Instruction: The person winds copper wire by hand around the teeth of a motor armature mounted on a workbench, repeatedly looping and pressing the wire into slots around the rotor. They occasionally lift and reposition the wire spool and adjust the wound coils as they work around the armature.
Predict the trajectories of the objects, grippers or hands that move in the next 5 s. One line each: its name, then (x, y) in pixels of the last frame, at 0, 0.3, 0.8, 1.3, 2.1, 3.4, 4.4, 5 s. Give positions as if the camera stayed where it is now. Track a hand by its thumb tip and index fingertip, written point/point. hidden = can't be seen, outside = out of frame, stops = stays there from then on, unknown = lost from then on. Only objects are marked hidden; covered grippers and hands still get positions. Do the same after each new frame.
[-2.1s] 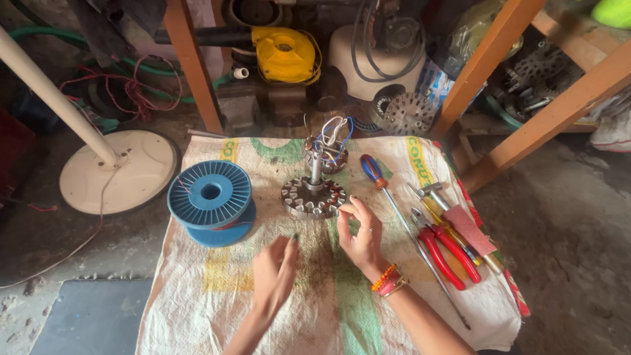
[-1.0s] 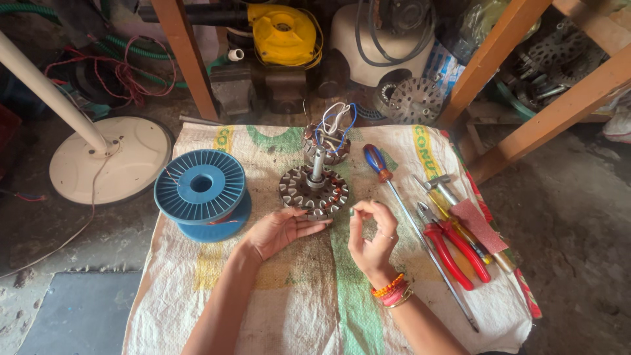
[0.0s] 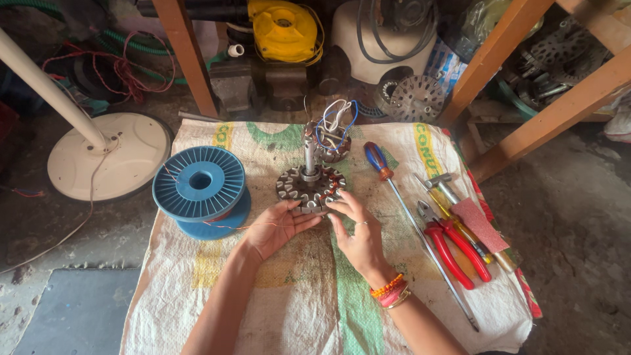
thin copper wire strand: (284, 228) (284, 227) (282, 236) (282, 235) (291, 227) (286, 232) (279, 250) (286, 237)
right hand: (331, 216)/(343, 190) (330, 225)/(337, 208) (329, 221)/(346, 194) (333, 218)/(341, 191) (332, 219)/(338, 215) (343, 217)/(352, 195) (335, 215)/(345, 192) (335, 215)/(346, 191)

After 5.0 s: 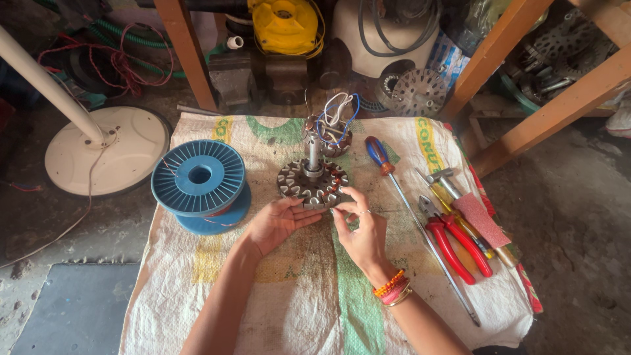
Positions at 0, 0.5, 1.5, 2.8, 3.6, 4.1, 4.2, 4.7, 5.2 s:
thin copper wire strand: (286, 232) (286, 229) (276, 271) (301, 147) (320, 199) (326, 194) (335, 184) (332, 210) (334, 210)
left hand: (296, 198)/(314, 197) (298, 200)/(309, 200) (301, 207)/(290, 169) (315, 214)/(319, 192) (311, 202)/(315, 189) (322, 209)/(313, 183) (325, 214)/(311, 183) (311, 215)/(316, 190) (318, 207)/(317, 188)
right hand: (335, 210)/(346, 186) (355, 206)/(364, 200) (333, 212)/(329, 204) (336, 224)/(338, 218) (323, 208)/(325, 190) (333, 194)/(330, 190) (344, 186)/(342, 183) (342, 204)/(341, 204) (348, 206)/(350, 208)

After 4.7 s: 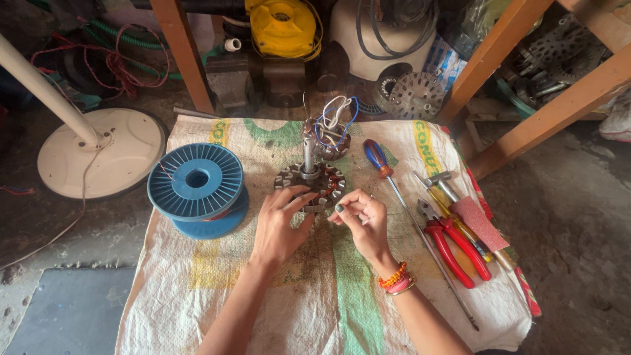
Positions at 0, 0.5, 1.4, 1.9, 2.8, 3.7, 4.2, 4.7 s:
thin copper wire strand: (330, 213) (332, 213) (362, 204) (330, 253) (319, 221) (286, 264) (319, 217) (305, 250)
right hand: (340, 207)/(338, 207) (346, 209)/(348, 211) (392, 173)/(384, 156) (354, 273)/(334, 283) (325, 217)/(326, 217) (350, 212)/(350, 213) (347, 216)/(346, 218) (343, 231)/(348, 236)

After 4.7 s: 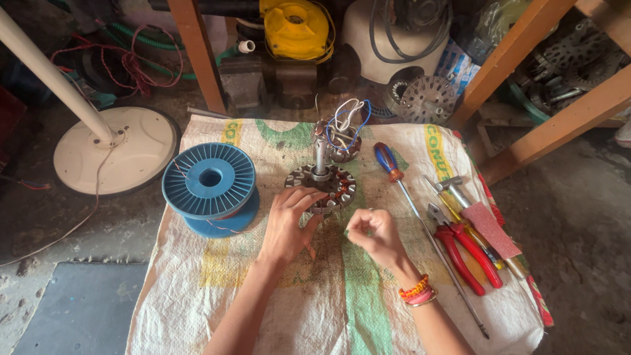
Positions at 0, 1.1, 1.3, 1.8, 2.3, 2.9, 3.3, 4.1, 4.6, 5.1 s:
thin copper wire strand: (313, 251) (304, 244) (296, 260) (303, 255) (297, 268) (309, 241) (301, 254) (323, 222) (330, 213) (325, 218)
right hand: (350, 233)/(355, 239) (339, 220)/(339, 217) (325, 229)/(325, 227) (359, 212)/(360, 211) (345, 228)/(343, 226) (348, 220)/(347, 218) (343, 222)/(344, 220) (336, 229)/(330, 222) (349, 213)/(345, 209) (359, 209)/(355, 203)

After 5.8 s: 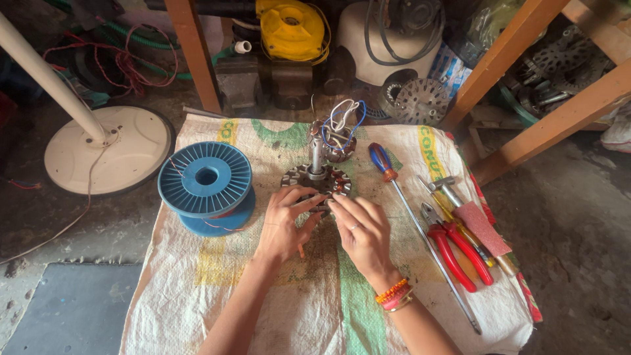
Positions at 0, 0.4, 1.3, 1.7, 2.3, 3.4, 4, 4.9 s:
thin copper wire strand: (302, 250) (321, 223) (301, 250) (341, 205) (313, 238) (328, 218) (318, 219) (329, 216)
right hand: (337, 213)/(335, 201) (350, 218)/(346, 216) (336, 223)/(337, 219) (364, 207)/(364, 206) (382, 201)/(388, 177) (346, 227)/(344, 234) (378, 206)/(387, 186) (349, 221)/(358, 223)

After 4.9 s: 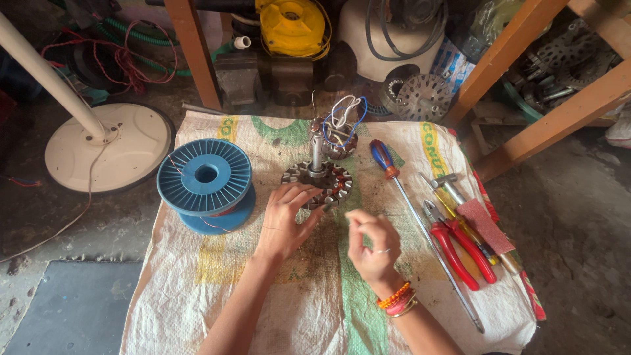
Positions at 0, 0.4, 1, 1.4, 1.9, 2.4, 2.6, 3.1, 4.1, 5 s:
right hand: (351, 218)/(359, 221) (387, 200)/(403, 188) (334, 217)/(331, 203) (348, 219)/(354, 219) (378, 200)/(394, 177) (344, 212)/(350, 191) (349, 210)/(355, 190) (334, 221)/(335, 196) (351, 205)/(356, 183) (346, 217)/(348, 214)

